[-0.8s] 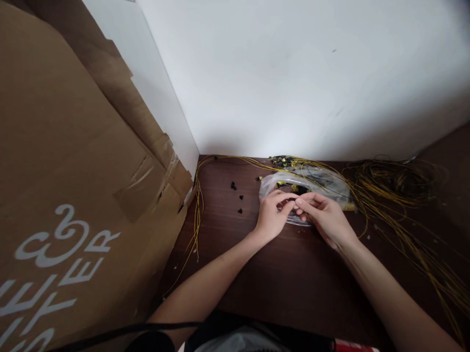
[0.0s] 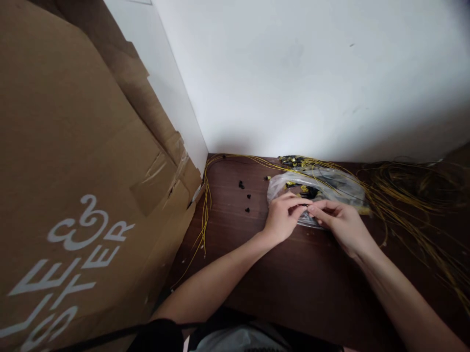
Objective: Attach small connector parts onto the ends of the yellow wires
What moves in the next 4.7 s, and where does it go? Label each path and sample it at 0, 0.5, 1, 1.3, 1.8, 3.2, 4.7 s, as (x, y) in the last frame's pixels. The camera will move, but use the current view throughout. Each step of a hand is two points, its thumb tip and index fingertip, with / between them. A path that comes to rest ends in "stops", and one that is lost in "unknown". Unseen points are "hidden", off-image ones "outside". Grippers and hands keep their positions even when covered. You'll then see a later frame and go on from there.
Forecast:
left hand: (306, 206)/(317, 204) (303, 204)/(310, 199) (304, 205)/(312, 202) (303, 203)/(311, 200) (304, 204)/(310, 201) (302, 200)/(306, 195) (306, 199)/(307, 202)
right hand: (307, 208)/(308, 211) (308, 206)/(307, 203) (305, 207)/(313, 206) (306, 206)/(314, 206) (305, 204)/(315, 205) (309, 203)/(309, 206) (310, 203)/(309, 206)

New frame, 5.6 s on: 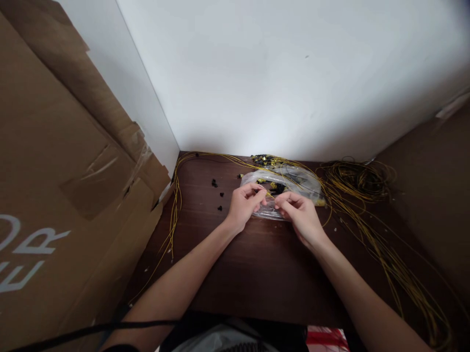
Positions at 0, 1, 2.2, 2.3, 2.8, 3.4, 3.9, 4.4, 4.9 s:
left hand: (268, 191)/(266, 194) (264, 192)/(261, 193) (269, 210)/(277, 211) (269, 209)/(277, 211) (268, 202)/(275, 197) (272, 201)/(274, 201) (264, 199)/(270, 198) stops
right hand: (276, 199)/(277, 205) (279, 196)/(280, 201) (275, 195)/(274, 197) (276, 195)/(274, 197) (278, 191)/(277, 193) (280, 193)/(279, 194) (279, 193)/(276, 195) stops

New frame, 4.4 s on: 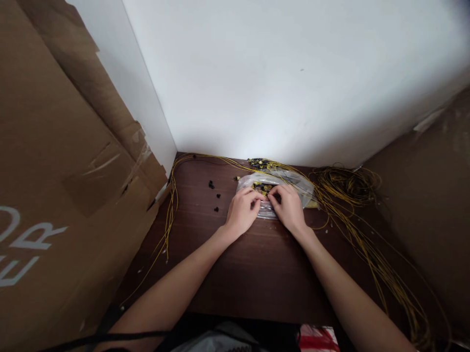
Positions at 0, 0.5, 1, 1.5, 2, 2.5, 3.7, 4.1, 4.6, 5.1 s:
thin yellow wire: (269, 194) (267, 195) (264, 207) (267, 204) (268, 202) (269, 201) (267, 199) stops
left hand: (260, 200)/(266, 200) (263, 198)/(268, 197) (259, 202)/(262, 203) (259, 196)/(262, 190) (262, 199)/(264, 201) (261, 197)/(263, 192) stops
right hand: (271, 195)/(269, 197) (269, 196)/(269, 198) (265, 208)/(264, 209) (268, 205)/(271, 206) (270, 205)/(269, 206) (271, 201)/(271, 203) (267, 202)/(266, 202) stops

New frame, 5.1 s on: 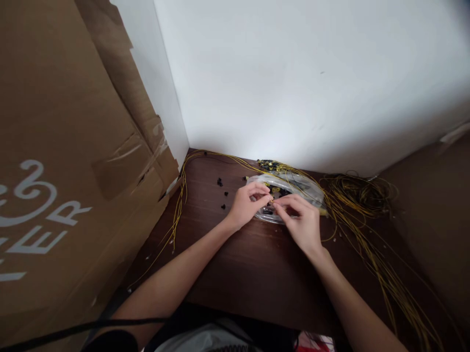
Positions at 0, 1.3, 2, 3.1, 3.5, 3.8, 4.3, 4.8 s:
left hand: (272, 198)/(270, 194) (274, 200)/(275, 193) (275, 200)/(274, 204) (273, 199)/(273, 209) (272, 202)/(271, 206) (273, 205)/(271, 207) (272, 206)/(274, 208) (274, 206)/(275, 210)

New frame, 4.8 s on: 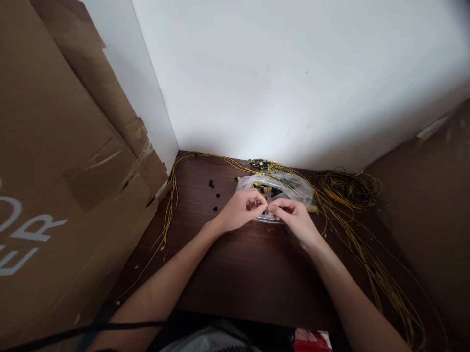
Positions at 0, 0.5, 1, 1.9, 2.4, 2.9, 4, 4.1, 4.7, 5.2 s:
left hand: (265, 207)/(267, 210) (264, 203)/(265, 208) (262, 204)/(262, 213) (269, 203)/(265, 214) (265, 205)/(264, 210) stops

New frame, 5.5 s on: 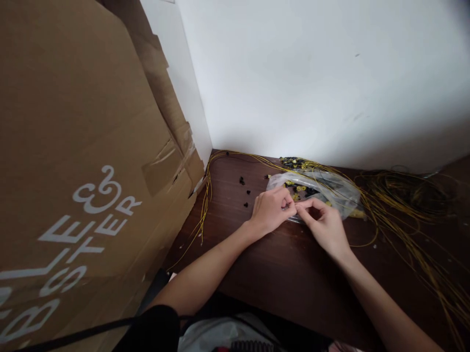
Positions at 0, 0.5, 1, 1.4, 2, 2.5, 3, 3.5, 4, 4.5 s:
thin yellow wire: (296, 204) (296, 204) (296, 204) (297, 204) (300, 200) (302, 198) (311, 197) (310, 198) (307, 200) (306, 201)
small black connector: hidden hidden hidden hidden hidden hidden hidden (300, 208) (298, 196) (299, 197)
left hand: (292, 206)/(290, 207) (291, 203)/(291, 204) (292, 203)/(291, 205) (293, 206)/(292, 206) (297, 201)/(296, 205) (296, 198)/(296, 202) (295, 206)/(301, 204) (299, 208)/(304, 205) (296, 197)/(300, 195) (296, 199)/(305, 196)
right hand: (297, 207)/(295, 208) (298, 205)/(298, 207) (298, 206)/(297, 208) (299, 204)/(297, 206) (303, 202)/(301, 205) (308, 200)/(306, 202) (317, 198)/(315, 201) (316, 200)/(314, 203) (313, 201)/(312, 206) (313, 203)/(312, 208)

